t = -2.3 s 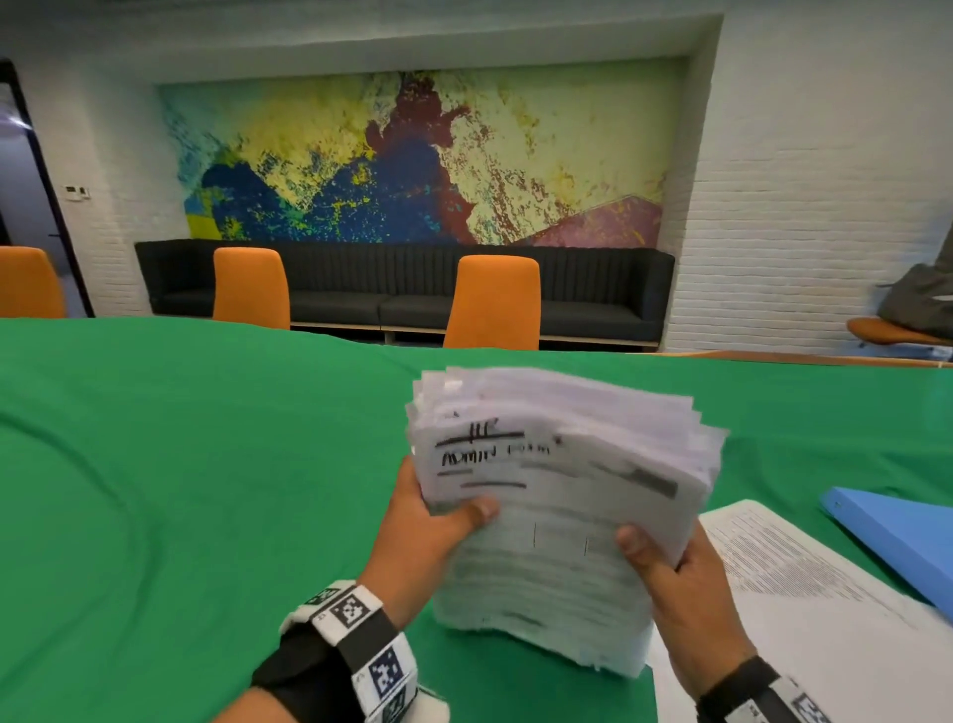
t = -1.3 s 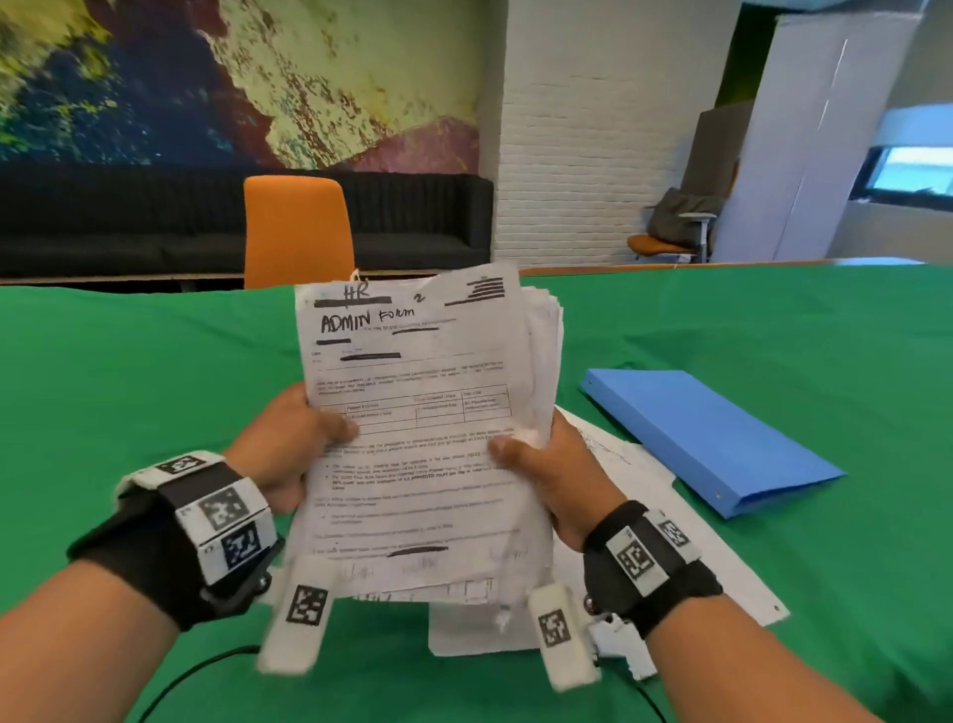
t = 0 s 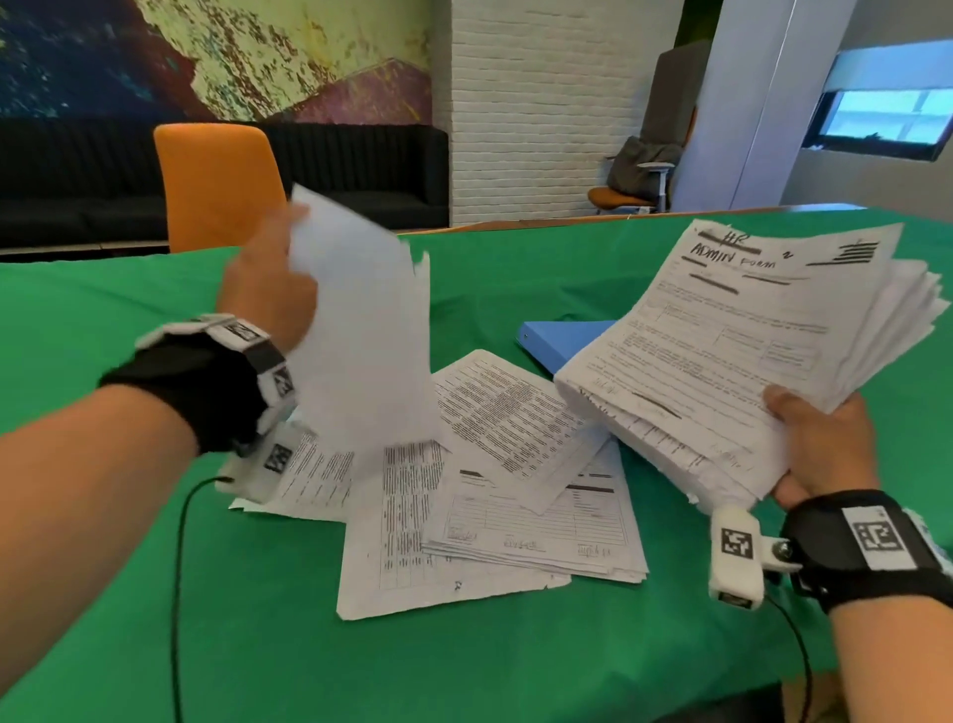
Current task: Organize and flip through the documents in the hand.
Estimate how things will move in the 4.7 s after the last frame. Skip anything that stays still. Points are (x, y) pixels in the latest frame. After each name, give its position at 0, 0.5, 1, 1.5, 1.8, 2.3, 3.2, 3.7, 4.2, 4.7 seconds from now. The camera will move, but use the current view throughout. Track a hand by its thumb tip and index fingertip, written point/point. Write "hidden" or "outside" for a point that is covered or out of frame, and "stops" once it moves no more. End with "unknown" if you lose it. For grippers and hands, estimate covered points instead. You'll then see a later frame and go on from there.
thick stack of HR admin forms: (730, 358) (740, 356) (754, 371) (758, 353) (677, 386) (599, 467) (489, 426) (279, 427) (139, 377) (115, 454)
printed sheet with torn edge: (362, 328) (453, 374) (498, 397) (491, 433) (474, 517) (502, 576) hidden hidden hidden hidden
left hand: (295, 274)/(305, 212) (468, 453)/(476, 449) (526, 475)/(553, 453) (493, 527)/(448, 513) (445, 469)/(425, 468) (472, 461)/(443, 458) (367, 367)/(374, 387) (158, 442)/(186, 377) (43, 410)/(35, 377) outside
right hand: (763, 393)/(788, 368) (762, 386)/(795, 361) (772, 407)/(802, 383) (790, 391)/(826, 368) (704, 405)/(721, 379) (647, 473)/(634, 450) (551, 441)/(529, 411) (366, 412)/(369, 375) (212, 392)/(214, 369) (211, 444)/(260, 383)

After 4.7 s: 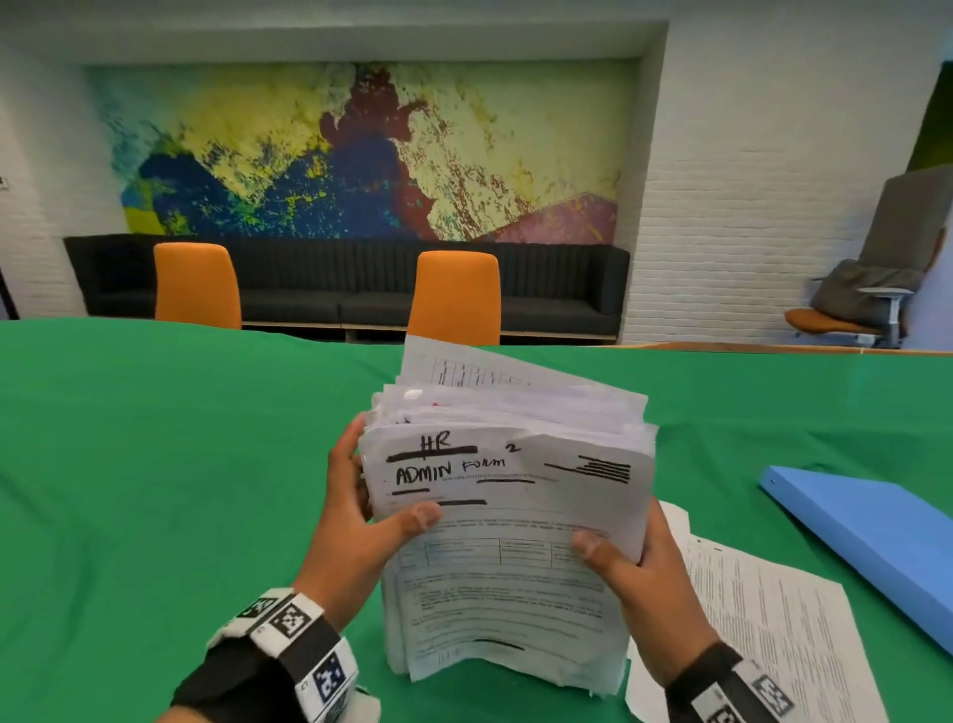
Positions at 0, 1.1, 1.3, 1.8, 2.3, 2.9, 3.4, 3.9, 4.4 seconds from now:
thick stack of HR admin forms: (509, 537) (498, 537) (504, 539) (497, 484) (492, 563) (853, 582) (884, 653) outside outside
sheet headed ADMIN: (675, 525) (675, 525) (675, 525) (675, 525) (675, 525) (619, 557) (641, 531) (725, 602) (763, 659)
left hand: (444, 517)/(379, 418) (467, 509)/(409, 425) (456, 498)/(374, 403) (445, 476)/(387, 413) (440, 542)/(398, 477) (571, 523)/(546, 539) (568, 516)/(557, 511) (615, 568)/(617, 537) (658, 607)/(643, 586)
right hand: (572, 547)/(588, 495) (545, 541)/(564, 504) (549, 538)/(572, 497) (561, 521)/(566, 494) (544, 551)/(557, 512) (912, 605)/(908, 577) outside/(940, 653) outside outside

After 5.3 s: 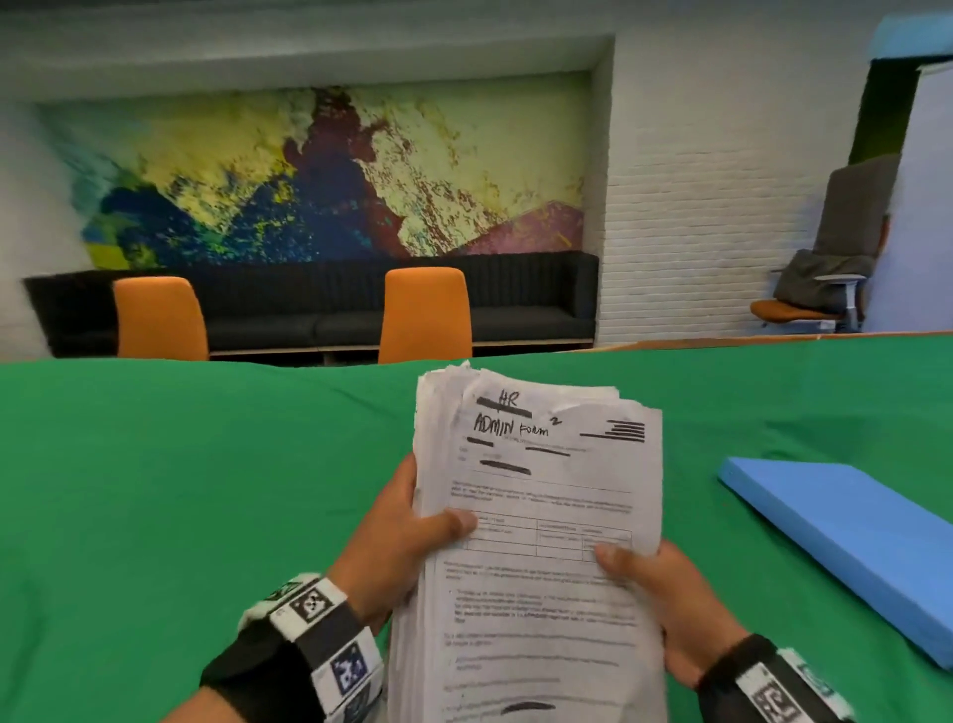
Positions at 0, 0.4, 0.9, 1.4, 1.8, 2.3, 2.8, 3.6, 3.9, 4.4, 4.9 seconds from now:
thick stack of HR admin forms: (536, 552) (422, 545) (416, 557) (390, 572) (387, 578) (391, 576) (404, 573) (404, 556) (402, 543) (410, 559) (406, 566)
left hand: (476, 527)/(460, 464) (355, 531)/(344, 488) (357, 563)/(295, 491) (329, 525)/(224, 410) (321, 514)/(293, 429) (328, 495)/(313, 410) (340, 553)/(316, 482) (350, 553)/(316, 517) (342, 558)/(321, 532) (346, 575)/(350, 537) (321, 509)/(290, 466)
right hand: (585, 553)/(574, 530) (478, 529)/(482, 514) (455, 593)/(478, 521) (480, 488)/(499, 388) (467, 488)/(473, 425) (472, 486)/(469, 422) (479, 477)/(497, 386) (460, 569)/(461, 540) (456, 571)/(454, 546) (464, 574)/(455, 546) (479, 589)/(477, 561)

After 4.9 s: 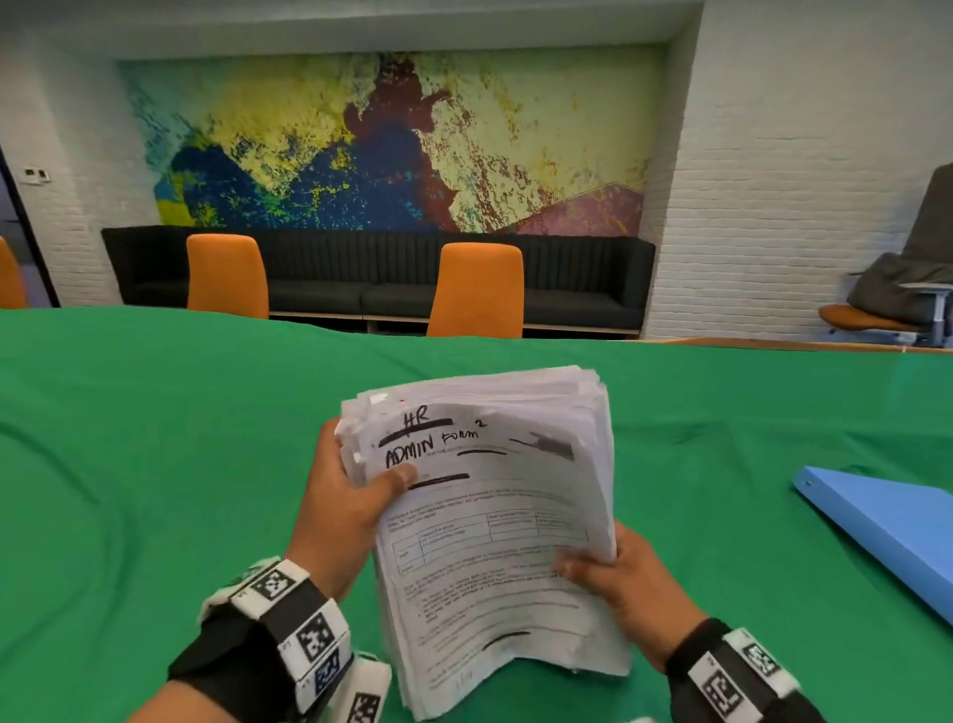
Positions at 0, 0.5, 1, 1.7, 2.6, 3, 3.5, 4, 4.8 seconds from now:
thick stack of HR admin forms: (491, 537) (507, 539) (505, 547) (502, 553) (496, 547) (500, 550) (500, 542) (489, 527) (485, 520)
left hand: (415, 471)/(387, 427) (439, 481)/(393, 371) (438, 481)/(429, 421) (440, 476)/(439, 409) (444, 476)/(434, 420) (434, 532)/(418, 464) (433, 524)/(420, 481) (438, 545)/(411, 508) (436, 538)/(408, 503)
right hand: (558, 568)/(555, 540) (587, 465)/(621, 347) (585, 470)/(571, 413) (581, 473)/(574, 399) (582, 471)/(576, 406) (584, 439)/(596, 399) (564, 528)/(557, 499) (544, 552)/(546, 521) (542, 571)/(534, 549)

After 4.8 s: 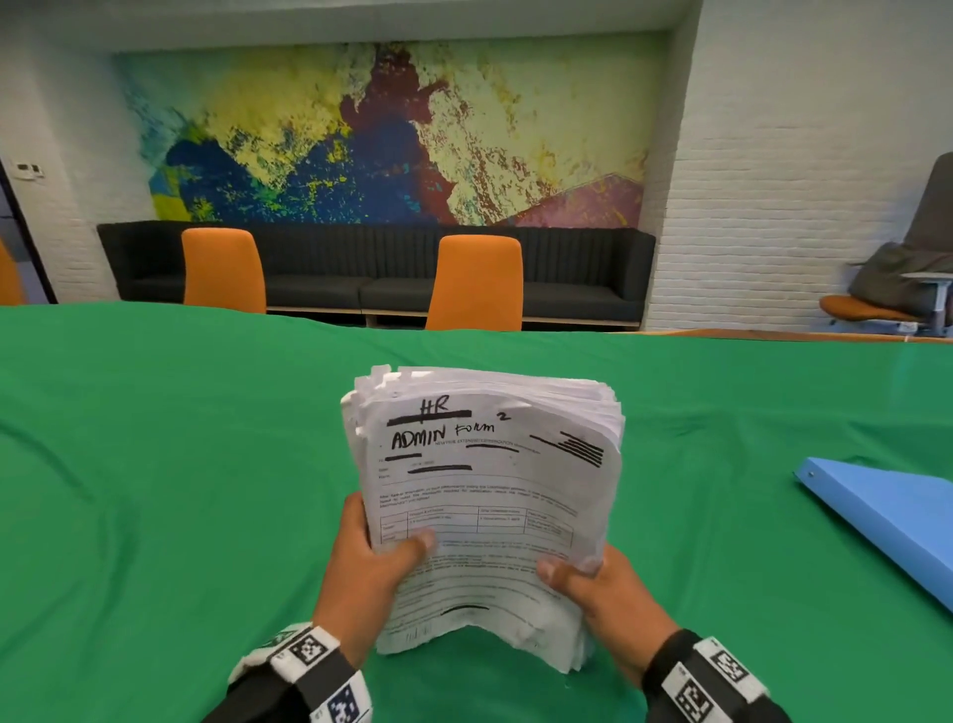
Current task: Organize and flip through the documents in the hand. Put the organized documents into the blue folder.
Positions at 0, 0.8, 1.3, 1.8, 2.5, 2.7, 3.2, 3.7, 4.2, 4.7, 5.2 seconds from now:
thick stack of HR admin forms: (484, 514) (485, 521) (483, 517) (487, 499) (457, 516) (428, 508) (405, 545) (401, 543) (399, 533) (427, 487) (411, 442)
left hand: (434, 533)/(405, 497) (423, 489)/(364, 403) (398, 553)/(402, 493) (412, 529)/(414, 479) (396, 542)/(392, 505) (369, 518)/(366, 498) (356, 559)/(333, 537) (338, 539)/(337, 544) (352, 531)/(346, 545) (376, 504)/(370, 465) (359, 455)/(346, 437)
right hand: (542, 565)/(534, 542) (538, 578)/(529, 551) (532, 559)/(529, 531) (541, 523)/(542, 489) (512, 521)/(497, 494) (477, 518)/(465, 507) (464, 560)/(464, 553) (464, 544)/(473, 546) (466, 546)/(466, 535) (489, 485)/(476, 468) (459, 471)/(452, 443)

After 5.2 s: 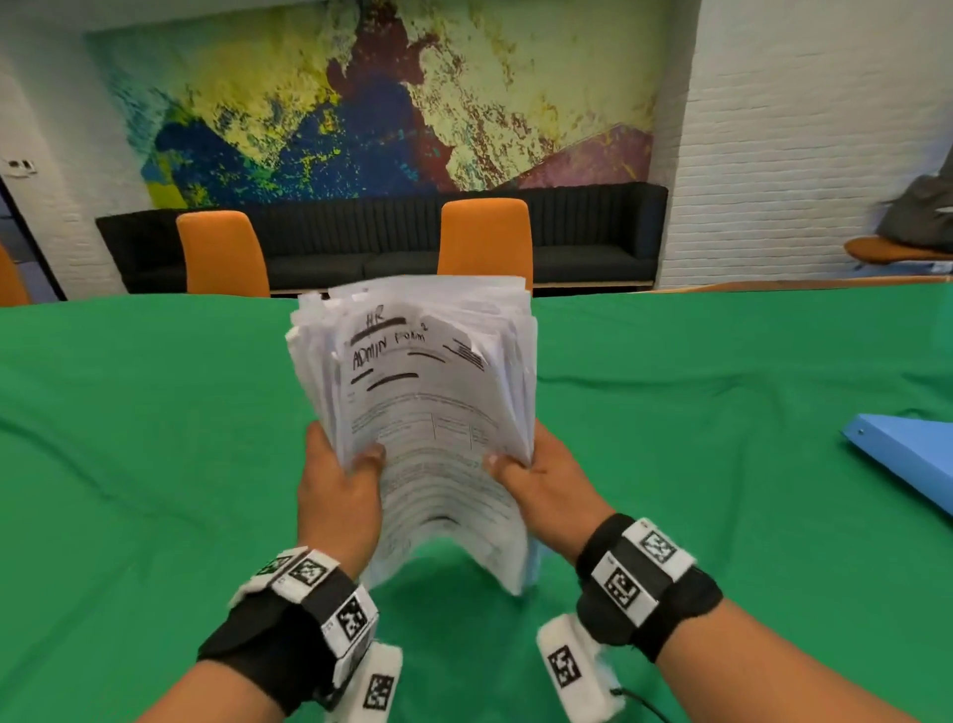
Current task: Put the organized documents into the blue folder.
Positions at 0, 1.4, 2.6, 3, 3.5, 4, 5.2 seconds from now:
thick stack of HR admin forms: (429, 425) hidden (404, 536) (404, 536) (421, 536) (421, 525) (442, 509)
blue folder: (911, 453) outside (631, 520) (691, 551) (721, 523) (657, 518) (669, 518)
left hand: (373, 442)/(358, 424) (805, 544)/(783, 524) (553, 506)/(556, 493) (608, 529)/(574, 471) (382, 502)/(356, 478) (362, 514)/(326, 536) (393, 503)/(386, 504)
right hand: (483, 454)/(473, 424) outside (680, 553)/(695, 520) (780, 588)/(802, 559) (806, 481)/(814, 449) (757, 510)/(749, 497) (505, 596)/(535, 588)

